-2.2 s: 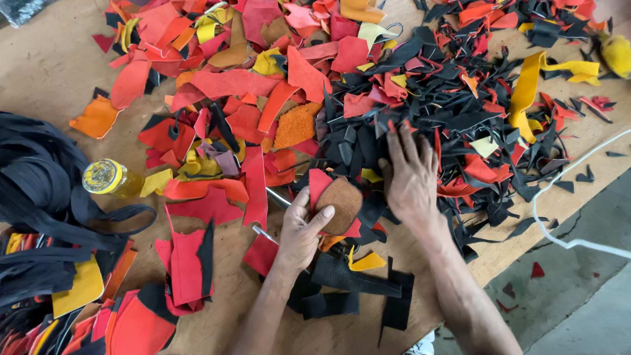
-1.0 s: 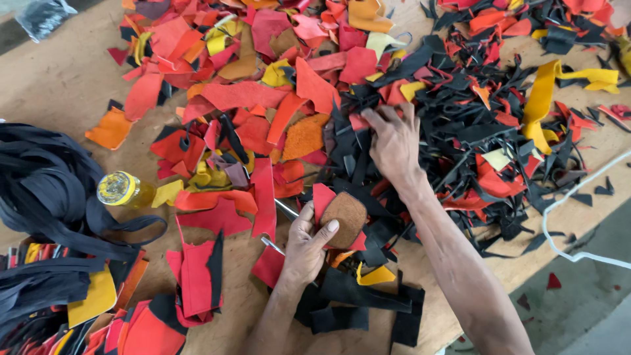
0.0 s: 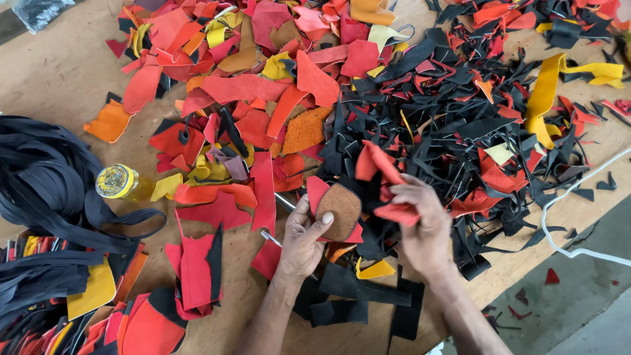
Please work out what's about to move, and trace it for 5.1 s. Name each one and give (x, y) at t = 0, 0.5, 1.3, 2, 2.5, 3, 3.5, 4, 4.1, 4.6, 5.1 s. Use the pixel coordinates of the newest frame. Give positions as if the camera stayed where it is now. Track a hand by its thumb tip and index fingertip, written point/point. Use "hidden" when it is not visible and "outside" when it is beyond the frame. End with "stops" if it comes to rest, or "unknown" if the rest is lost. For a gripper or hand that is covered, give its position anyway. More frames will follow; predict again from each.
brown oval leather template: (338, 212) (327, 210) (305, 220) (306, 224) (306, 225) (307, 225) (307, 224) (308, 225) (308, 225) (307, 221) (297, 221)
pointed red leather scrap: (317, 191) (305, 192) (281, 203) (283, 206) (283, 206) (284, 207) (285, 206) (286, 207) (286, 206) (284, 204) (275, 202)
bunch of red and black leather scraps: (386, 183) (408, 169) (399, 125) stops
small black leather square: hidden hidden (374, 168) (393, 160) (394, 146) hidden hidden hidden hidden hidden hidden
curved black leather scrap: hidden hidden hidden hidden (362, 186) (375, 156) (387, 133) (388, 116) (386, 125) (386, 165) (404, 162)
left hand: (329, 216)/(326, 192) (317, 214)/(313, 192) (295, 227)/(292, 201) (296, 229)/(293, 205) (297, 228)/(294, 205) (297, 229)/(294, 205) (297, 229)/(293, 205) (298, 230)/(295, 205) (299, 230)/(295, 205) (298, 227)/(292, 203) (292, 226)/(285, 203)
right hand: (398, 206)/(398, 199) (402, 195)/(405, 182) (371, 167)/(365, 157) (403, 164)/(398, 151) (352, 197)/(359, 180) (385, 154)/(381, 147) (371, 145)/(395, 137) (374, 121)/(377, 115) (371, 125)/(373, 122) (370, 188)/(384, 156) (394, 176)/(401, 144)

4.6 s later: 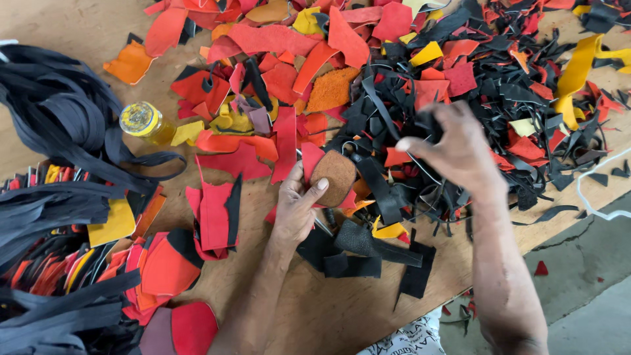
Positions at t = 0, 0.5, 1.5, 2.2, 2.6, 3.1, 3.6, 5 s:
brown oval leather template: (333, 177) (326, 174) (318, 173) (322, 177) (320, 178) (317, 176) (302, 172) (294, 169)
pointed red leather scrap: (312, 158) (306, 153) (295, 149) (301, 152) (299, 152) (295, 152) (278, 149) (269, 145)
wide black leather strip: (381, 191) (381, 191) (381, 191) (381, 191) (381, 191) (381, 191) (421, 153) (311, 179)
narrow dark gray leather strip: (380, 106) (380, 106) (372, 129) (347, 177) (349, 183) (366, 82) stops
curved black leather scrap: (424, 125) (443, 123) hidden hidden hidden hidden hidden hidden
left hand: (325, 182)/(320, 158) (321, 179)/(315, 155) (310, 178)/(306, 153) (316, 181)/(313, 159) (313, 182)/(311, 158) (310, 178)/(305, 153) (294, 177)/(288, 151) (286, 175)/(282, 150)
right hand: (403, 148)/(422, 116) (430, 137)/(442, 104) (380, 129)/(376, 118) (353, 184)/(340, 154) (352, 193)/(337, 158) (377, 167)/(393, 161) (422, 140)/(428, 131) (333, 195)/(314, 155)

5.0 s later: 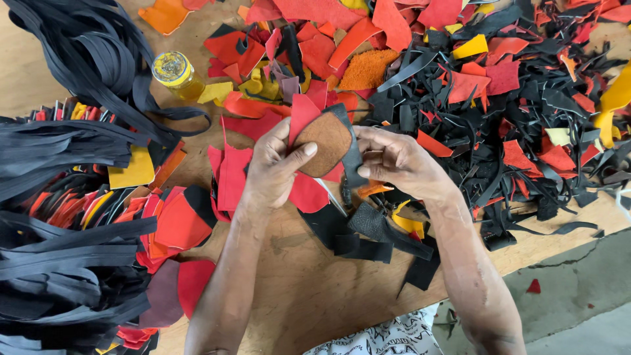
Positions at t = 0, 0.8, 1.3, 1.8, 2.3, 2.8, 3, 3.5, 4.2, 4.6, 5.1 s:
brown oval leather template: (323, 144) (328, 149) (333, 152) (332, 151) (326, 148) (320, 166) (294, 204) (277, 252) (276, 255) (276, 253) (269, 253)
pointed red leather scrap: (303, 114) (311, 117) (316, 120) (314, 119) (307, 116) (304, 133) (278, 169) (265, 230) (264, 232) (264, 230) (258, 228)
wide black leather strip: (350, 153) (356, 161) (361, 170) (362, 172) (357, 170) (345, 164) (318, 214) (295, 275) (292, 276) (290, 274) (285, 272)
left hand: (315, 148)/(315, 122) (322, 153)/(324, 127) (326, 155)/(330, 131) (324, 155)/(327, 128) (318, 152)/(322, 124) (313, 170)/(314, 148) (287, 208)/(281, 170) (275, 252)/(267, 221) (276, 256)/(276, 233) (277, 252)/(275, 230) (268, 251)/(262, 221)
right hand: (360, 176)/(345, 133) (355, 168)/(350, 126) (361, 173)/(353, 134) (359, 174)/(352, 129) (356, 172)/(348, 124) (344, 181)/(356, 168) (320, 211)/(323, 197) (290, 239)/(283, 224) (294, 225)/(278, 218) (289, 228)/(272, 212) (274, 239)/(257, 209)

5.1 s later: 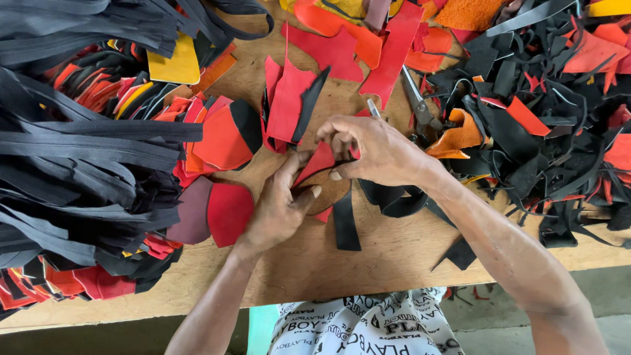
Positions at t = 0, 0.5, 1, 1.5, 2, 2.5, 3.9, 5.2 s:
brown oval leather template: (323, 191) (319, 188) (318, 184) (322, 183) (339, 182) (337, 185) (336, 184) (342, 181)
pointed red leather scrap: (318, 162) (313, 156) (314, 151) (318, 151) (337, 150) stops
wide black leather strip: (345, 217) (343, 216) (341, 214) (345, 214) (359, 214) stops
left hand: (322, 189)/(322, 155) (298, 179)/(292, 144) (287, 191)/(301, 165) (303, 206)/(313, 176) (318, 202)/(329, 171) (318, 203)/(310, 152) (309, 191)/(286, 141) (316, 214)/(327, 194)
right hand: (333, 179)/(323, 140) (329, 171)/(322, 140) (325, 170)/(320, 136) (333, 169)/(328, 138) (349, 170)/(347, 136) stops

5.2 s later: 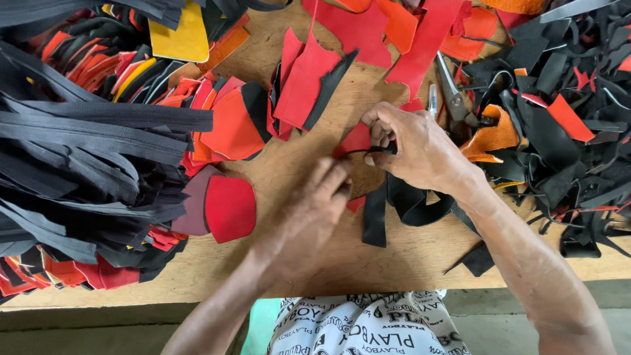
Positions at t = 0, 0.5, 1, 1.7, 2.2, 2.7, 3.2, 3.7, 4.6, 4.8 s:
white pen: (433, 103) (433, 103) (433, 103) (433, 103) (452, 131) (429, 135) (397, 76) (335, 135) (368, 128) (395, 124)
squarish red leather piece: hidden (407, 116) (412, 128) (412, 128) (431, 135) (404, 138) (395, 144) stops
left hand: (327, 207)/(341, 186) (342, 209)/(361, 175) (349, 209)/(369, 170) (363, 211)/(371, 172) (367, 212)/(373, 174) (365, 216)/(373, 176) (371, 214)/(371, 174) (371, 222)/(375, 190) (370, 215)/(372, 182) (369, 212)/(367, 182)
right hand: (368, 161)/(368, 125) (387, 200)/(387, 134) (380, 213)/(394, 164) (444, 165)/(446, 149) (443, 174)/(458, 156) (448, 167)/(454, 161) (407, 137)/(415, 99) (317, 163)/(323, 154) (350, 154)/(353, 145) (363, 148)/(371, 139)

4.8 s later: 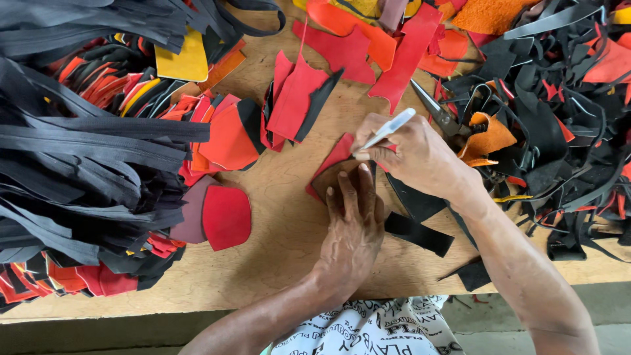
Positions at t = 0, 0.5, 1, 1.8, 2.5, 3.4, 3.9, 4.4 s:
white pen: (385, 131) (419, 133) (356, 147) (432, 125) (434, 182) (434, 170) (425, 183) (382, 211)
left hand: (366, 218)/(363, 189) (363, 220)/(361, 191) (367, 224)/(368, 187) (349, 211)/(364, 176) (347, 193)/(366, 182) (352, 194)/(369, 181) (344, 189)/(368, 178) (343, 183)/(370, 176)
right hand: (357, 155)/(364, 146) (384, 153)/(384, 148) (334, 174)/(341, 166) (385, 148)/(396, 139) (405, 187)/(398, 177) (405, 174)/(402, 166) (398, 176)/(399, 171) (363, 206)/(365, 199)

